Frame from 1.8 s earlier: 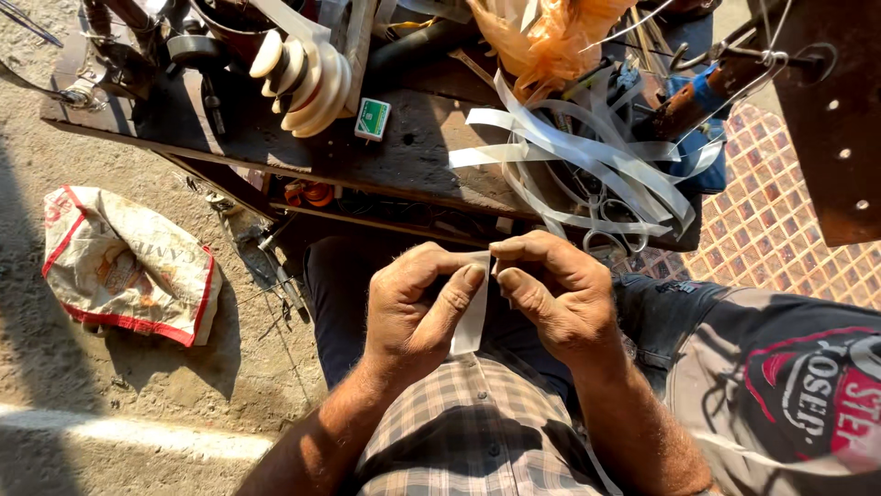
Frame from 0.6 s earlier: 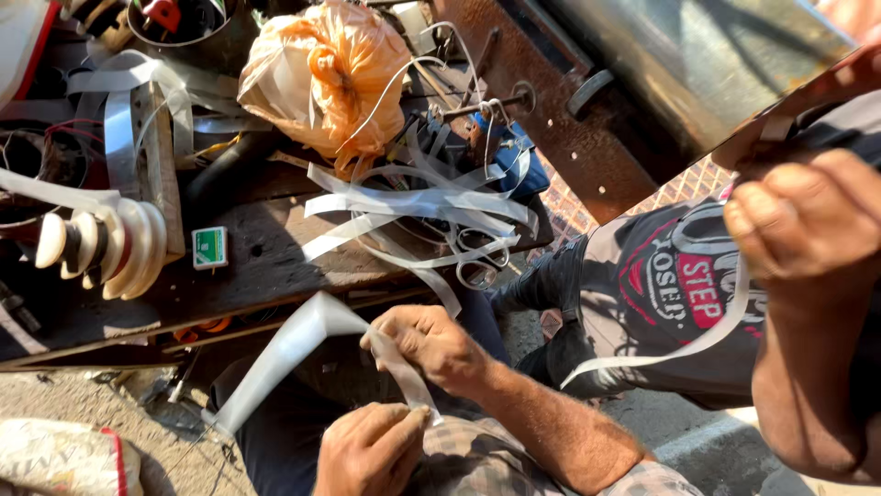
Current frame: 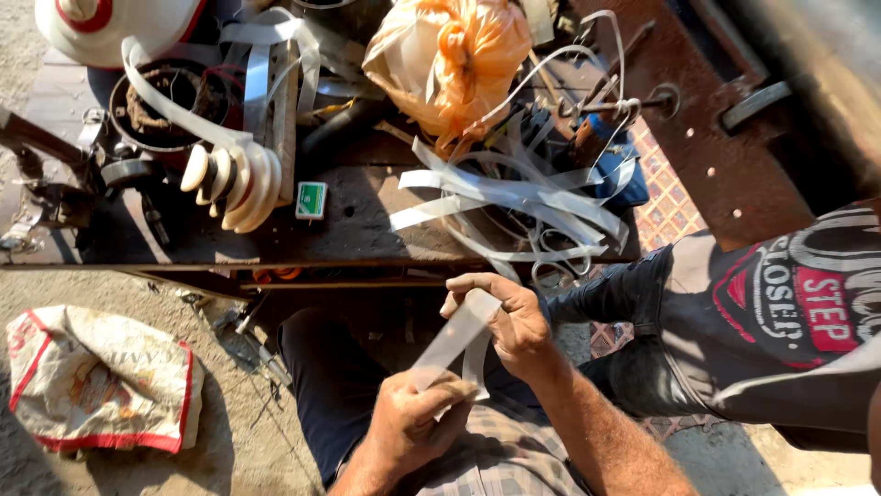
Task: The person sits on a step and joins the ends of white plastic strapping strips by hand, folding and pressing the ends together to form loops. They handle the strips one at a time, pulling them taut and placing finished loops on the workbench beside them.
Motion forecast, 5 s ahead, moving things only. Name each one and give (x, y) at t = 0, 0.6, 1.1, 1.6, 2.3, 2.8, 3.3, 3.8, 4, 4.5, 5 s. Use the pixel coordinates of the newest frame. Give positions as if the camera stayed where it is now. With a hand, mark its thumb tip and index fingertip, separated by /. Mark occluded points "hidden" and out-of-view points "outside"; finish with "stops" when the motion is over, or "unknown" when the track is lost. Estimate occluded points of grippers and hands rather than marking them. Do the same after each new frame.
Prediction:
translucent white plastic strip: (472, 311) (487, 323) (422, 352) (440, 362) (434, 390) (435, 376) (437, 375) (435, 378) (440, 379) (431, 382) (438, 353)
left hand: (470, 399)/(472, 392) (445, 373)/(438, 345) (398, 348)/(381, 304) (426, 372)/(419, 321) (417, 382)/(422, 365) (426, 378)/(422, 351) (428, 371)/(426, 351) (436, 367)/(429, 356) (433, 371)/(432, 354) (433, 368)/(428, 373) (415, 357)/(419, 356)
right hand: (478, 297)/(452, 284) (483, 312)/(458, 336) (419, 370)/(418, 404) (445, 341)/(437, 323) (446, 368)/(431, 352) (445, 363)/(438, 346) (446, 364)/(442, 346) (442, 365)/(445, 356) (444, 366)/(443, 358) (430, 375)/(441, 364) (472, 344)/(461, 328)

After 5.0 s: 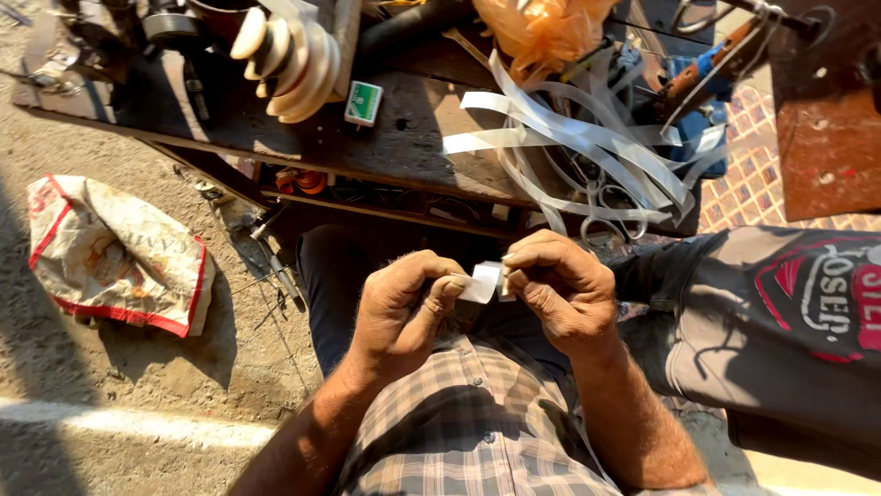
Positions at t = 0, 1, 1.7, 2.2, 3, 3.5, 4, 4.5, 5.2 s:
translucent white plastic strip: (483, 282) (432, 272) (446, 265) (472, 338) (450, 315) (459, 309) (441, 275) (440, 319) (438, 284)
left hand: (462, 281)/(464, 281) (475, 320)/(472, 317) (432, 276)/(431, 265) (466, 313)/(465, 302) (432, 285)/(426, 276) (435, 302)/(441, 284) (342, 265)/(344, 244) (390, 313)/(397, 292) (319, 260)/(324, 251)
right hand: (517, 281)/(510, 262) (492, 322)/(489, 304) (484, 295)/(477, 281) (488, 316)/(487, 303) (491, 282)/(493, 275) (478, 323)/(472, 308) (526, 299)/(530, 290) (486, 331)/(480, 321) (554, 311)/(546, 302)

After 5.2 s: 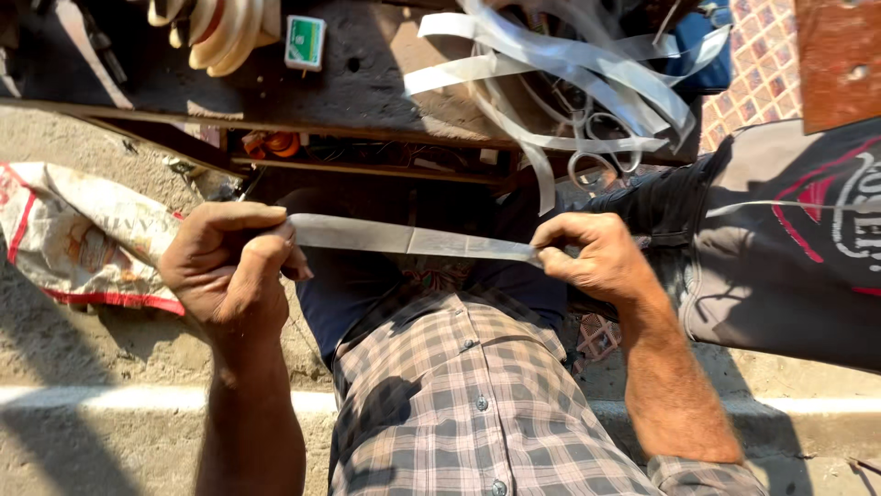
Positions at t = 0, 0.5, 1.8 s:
translucent white plastic strip: (413, 241) (449, 281) (502, 28)
left hand: (270, 230)/(273, 219) (412, 282)/(421, 266) (322, 21)/(314, 4)
right hand: (544, 257)/(535, 248) (483, 312)/(470, 255) (681, 56)/(674, 41)

